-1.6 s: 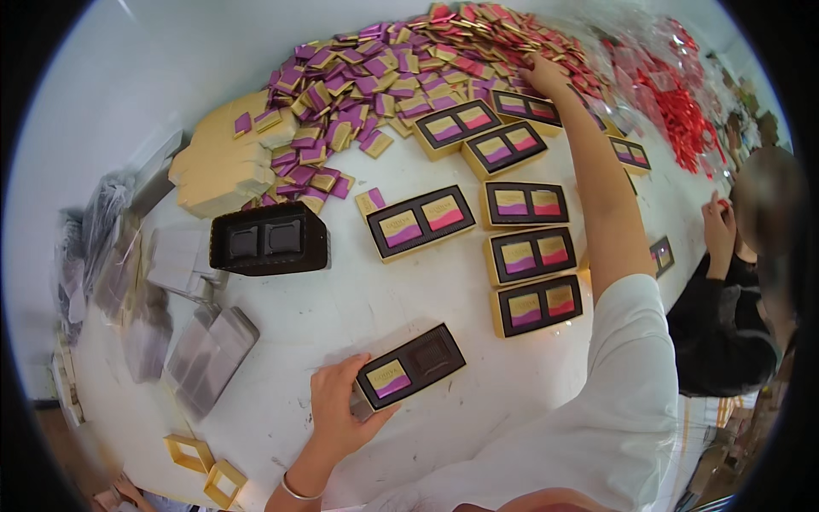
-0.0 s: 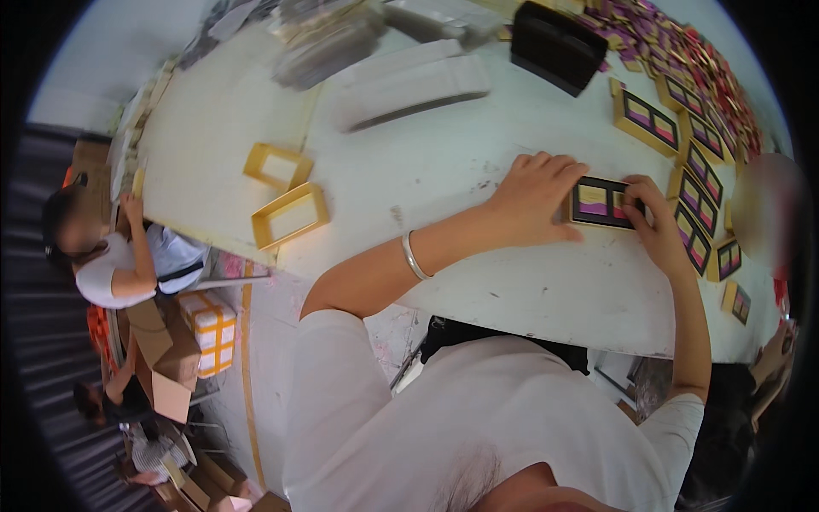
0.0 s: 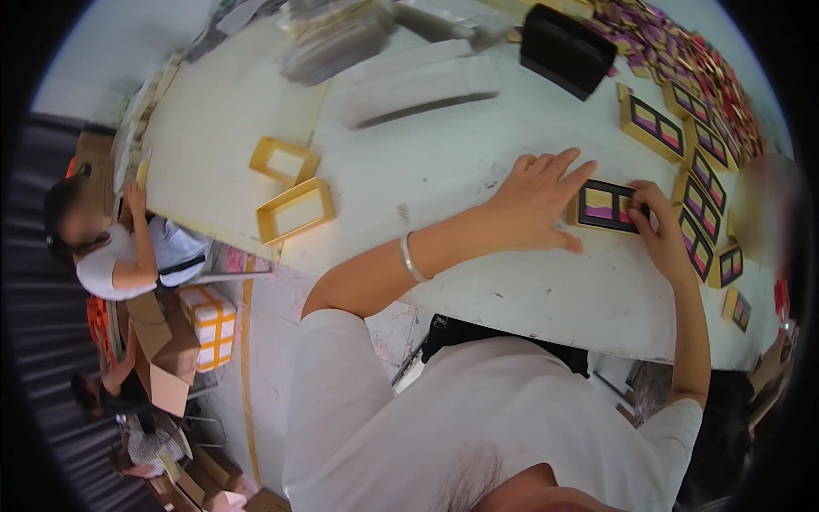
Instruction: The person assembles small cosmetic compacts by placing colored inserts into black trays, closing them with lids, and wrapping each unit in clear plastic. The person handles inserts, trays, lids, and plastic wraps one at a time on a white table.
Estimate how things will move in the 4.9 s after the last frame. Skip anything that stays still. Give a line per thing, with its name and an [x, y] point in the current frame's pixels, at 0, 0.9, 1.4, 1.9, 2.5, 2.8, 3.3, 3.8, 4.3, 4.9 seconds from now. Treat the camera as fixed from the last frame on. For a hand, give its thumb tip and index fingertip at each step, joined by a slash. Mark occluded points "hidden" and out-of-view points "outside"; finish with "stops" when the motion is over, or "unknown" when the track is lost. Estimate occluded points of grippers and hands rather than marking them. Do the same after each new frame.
gold box with black tray and inserts: [612, 207] [622, 187] [651, 156] stops
gold box base: [294, 210] [294, 210] [421, 233] [576, 235] [578, 241] [573, 243] [574, 249] [614, 255] stops
gold box base: [284, 160] [284, 160] [284, 160] [284, 160] [284, 160] [284, 160] [284, 160] [352, 190] [542, 162] [560, 167]
black plastic tray: hidden hidden hidden [636, 198] [582, 237] [574, 239] [577, 248] [617, 254] stops
black plastic tray: hidden hidden hidden hidden hidden hidden hidden hidden [600, 104] [560, 164]
pink and gold insert: [627, 210] [639, 202] [652, 183] [665, 163] stops
left hand: [574, 239]/[587, 174] [388, 143]/[372, 77] [398, 261]/[393, 215] [533, 257]/[546, 182] [537, 254]/[558, 204] [540, 252]/[568, 198] [434, 186]/[415, 111] [351, 204]/[315, 158] [508, 193]/[515, 126] [518, 188]/[541, 133]
right hand: [629, 219]/[638, 209] [632, 223]/[648, 199] [591, 66]/[595, 56] [640, 197]/[632, 177] [609, 264]/[605, 244] [619, 269]/[609, 252] [605, 290]/[615, 257] [597, 66]/[598, 47] [645, 122]/[640, 125] [582, 192]/[576, 149]

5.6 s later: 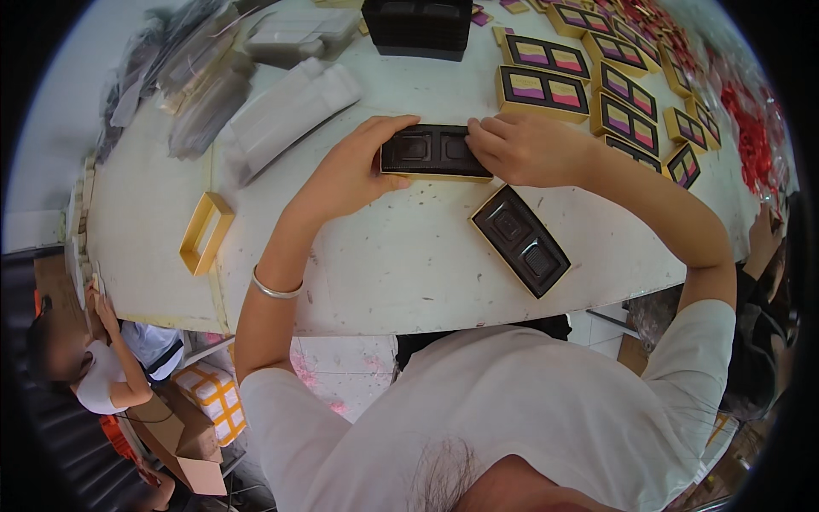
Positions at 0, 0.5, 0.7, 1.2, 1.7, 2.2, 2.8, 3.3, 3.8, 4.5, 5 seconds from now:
gold box base: [520, 241] [520, 241] [513, 252] [466, 163] [460, 152] stops
gold box base: [435, 154] [441, 151] [441, 151] [461, 111] [451, 103] stops
gold box base: [206, 233] [206, 233] [206, 233] [317, 265] [494, 237] [493, 233] [507, 246] [504, 233] [520, 219] [518, 226] [518, 226]
black plastic tray: [521, 239] [521, 239] [515, 251] [466, 160] [461, 149] stops
black plastic tray: [435, 150] [442, 147] [442, 147] [462, 108] [452, 100] stops
black plastic tray: hidden hidden hidden hidden hidden [549, 247] [506, 242] [502, 231] [520, 218] [519, 225] [519, 225]
purple and gold insert: hidden hidden hidden hidden hidden hidden hidden hidden hidden [454, 102] [432, 105]
left hand: [405, 184]/[418, 123] [391, 185]/[376, 110] [249, 223]/[207, 179] [317, 302]/[293, 244] [456, 265]/[461, 194] [472, 260]/[478, 192] [476, 269]/[498, 205] [471, 267]/[485, 199] [489, 252]/[498, 185] [416, 114]/[399, 78] [417, 107]/[416, 80]
right hand: [505, 156]/[479, 138] [496, 254]/[491, 156] [525, 309]/[500, 268] [474, 201]/[448, 154] [448, 13]/[452, 3] [576, 216]/[582, 236] [561, 259]/[546, 243] [538, 274]/[530, 242] [542, 12]/outside [488, 106]/[465, 87] [461, 47]/[456, 42]

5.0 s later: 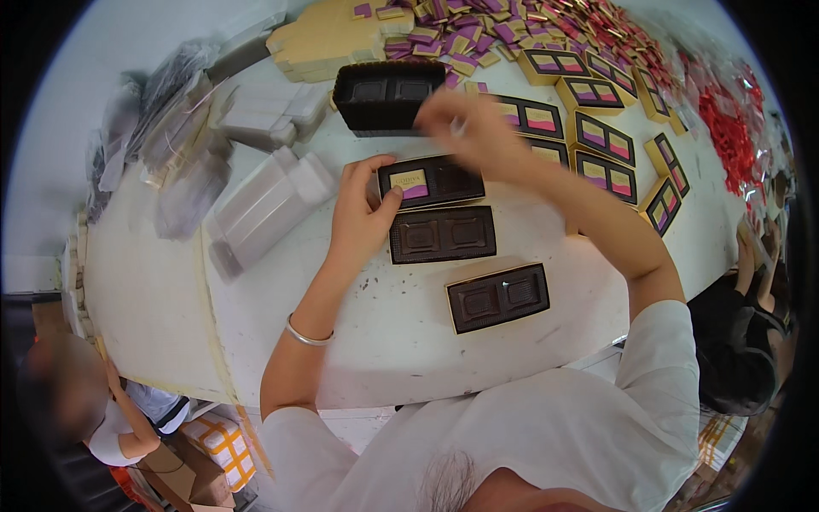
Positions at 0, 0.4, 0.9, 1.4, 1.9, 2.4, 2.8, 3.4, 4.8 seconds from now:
black plastic tray: [443, 234] [443, 234] [436, 235] [441, 236] [449, 238] [444, 239] [449, 236] [450, 239] [458, 241]
purple and gold insert: hidden [456, 48] [443, 236] [422, 243] [436, 263] [422, 245] [427, 241] [425, 240] [433, 245]
left hand: [395, 187]/[392, 158] [399, 178]/[385, 152] [411, 231]/[412, 160] [404, 243]/[420, 177] [406, 237]/[420, 177] [408, 242]/[416, 179] [416, 254]/[420, 177] [439, 247]/[422, 177] outside
right hand: [434, 120]/[430, 115] [458, 78]/[457, 50] [440, 269]/[460, 222] [452, 264]/[434, 253] [465, 278]/[447, 263] [435, 253]/[434, 249] [474, 83]/[478, 84] [505, 78]/[499, 67] [474, 312]/[486, 296]

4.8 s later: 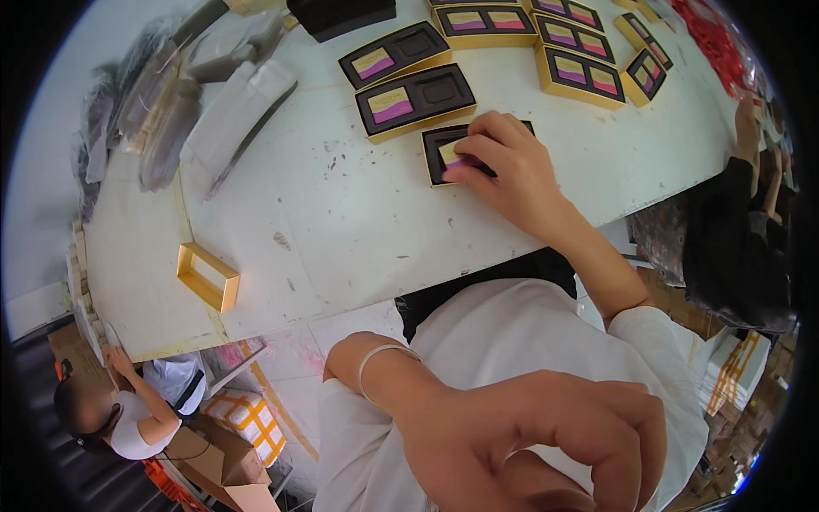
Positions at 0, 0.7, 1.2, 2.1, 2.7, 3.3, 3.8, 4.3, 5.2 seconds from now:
pink and gold insert: hidden hidden hidden hidden outside [479, 38] [449, 35] [408, 33] [417, 60]
pink and gold insert: hidden hidden hidden hidden outside [433, 62] [369, 46] [372, 66] [375, 46]
pink and gold insert: hidden hidden hidden hidden [475, 15] [514, 111] stops
left hand: outside outside [411, 194]/[403, 195] [393, 200]/[396, 210] [435, 134]/[399, 82] [432, 56]/[433, 31] [377, 35]/[385, 23] [393, 31]/[400, 44] [364, 39]/[361, 11]
right hand: [454, 178]/[462, 156] [476, 168]/[474, 162] outside outside outside [475, 48]/outside [465, 41]/[447, 29] [437, 60]/[413, 32] [421, 52]/[413, 49]

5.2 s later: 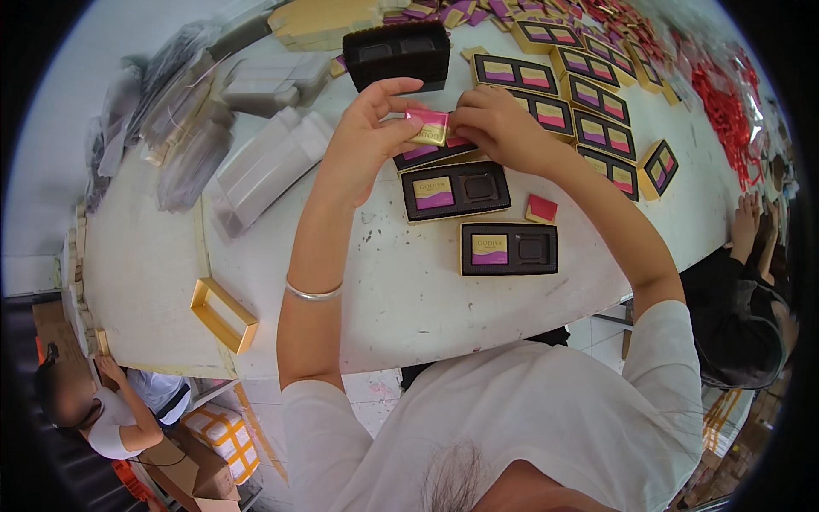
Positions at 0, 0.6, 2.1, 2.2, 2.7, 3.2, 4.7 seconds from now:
gold box base: [508, 248] [508, 248] [508, 248] [508, 248] [508, 248] [514, 248] [559, 216]
black plastic tray: [509, 248] [509, 248] [509, 248] [509, 248] [509, 248] [512, 247] [555, 210]
purple and gold insert: [489, 248] [489, 248] [489, 248] [489, 248] [492, 248] [495, 247] [550, 213]
pink and gold insert: [457, 138] [460, 133] [449, 129] [446, 129] [596, 95] stops
pink and gold insert: [426, 127] [479, 188] [457, 181] [456, 182] [604, 132] stops
pink and gold insert: [541, 210] hidden [547, 195] [565, 197] [561, 276] [544, 261] hidden
gold box base: [224, 315] [224, 315] [224, 315] [224, 315] [224, 315] [224, 315] [248, 323]
gold box base: hidden hidden [261, 299] [261, 299] [261, 299] [261, 299] [305, 318]
left hand: [419, 119]/[417, 84] [452, 161]/[447, 112] [469, 193]/[458, 141] [471, 192]/[457, 142] [542, 272]/[547, 232] [491, 273]/[498, 231] [313, 357]/[272, 320]
right hand: [463, 131]/[456, 128] [499, 204]/[496, 197] [541, 204]/[544, 189] [557, 200]/[560, 179] [558, 276]/[558, 275] [544, 283]/[537, 267] [523, 237]/[518, 178]

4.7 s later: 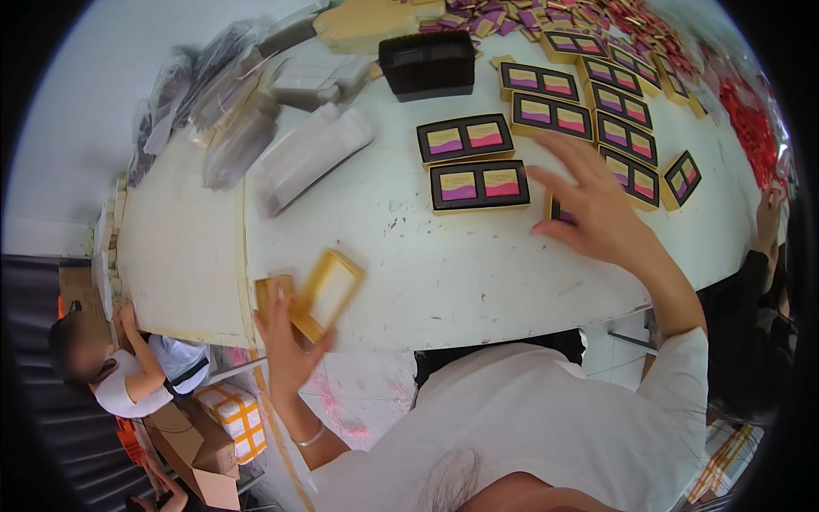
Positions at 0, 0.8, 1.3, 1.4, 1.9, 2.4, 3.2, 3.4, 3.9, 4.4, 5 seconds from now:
gold box base: [479, 187] [585, 147] [610, 131] stops
gold box base: [465, 140] [574, 108] [602, 97] stops
gold box base: [569, 211] [649, 189] stops
black plastic tray: [479, 184] [585, 145] [611, 129] stops
black plastic tray: [465, 137] [575, 106] [603, 95] stops
black plastic tray: [571, 210] [663, 192] stops
purple and gold insert: [444, 141] [558, 105] [589, 89] stops
purple and gold insert: [458, 186] [572, 142] hidden hidden hidden hidden [592, 123] stops
purple and gold insert: [563, 211] hidden hidden hidden hidden hidden hidden [645, 178] stops
gold box base: [274, 294] [449, 200] [497, 175] [499, 181] [490, 183] [507, 163] [491, 177] [494, 178] [486, 180] [480, 189] [487, 187]
gold box base: [328, 294] [514, 256] [538, 248] [528, 254] [521, 251] stops
black plastic tray: hidden hidden hidden hidden [543, 167] [525, 156] [492, 172] [494, 174] [487, 176] [480, 188] [488, 183]
left hand: [331, 335]/[297, 295] [461, 282]/[489, 233] [490, 280]/[514, 231] [483, 289]/[499, 235] [475, 219]/[468, 157] [481, 196]/[484, 135] [474, 197]/[482, 142] [475, 196]/[483, 141] [468, 200]/[484, 143] [456, 210]/[483, 152] [471, 210]/[478, 151]
right hand: [538, 234]/[533, 175] [573, 172]/[562, 114] [457, 60]/[454, 47] [456, 58]/[455, 46] [552, 121]/[562, 148] [528, 119]/[556, 140] [552, 195]/[532, 169] [550, 202]/[534, 172] [544, 180]/[545, 174] [544, 200]/[529, 196] [538, 206]/[523, 165]

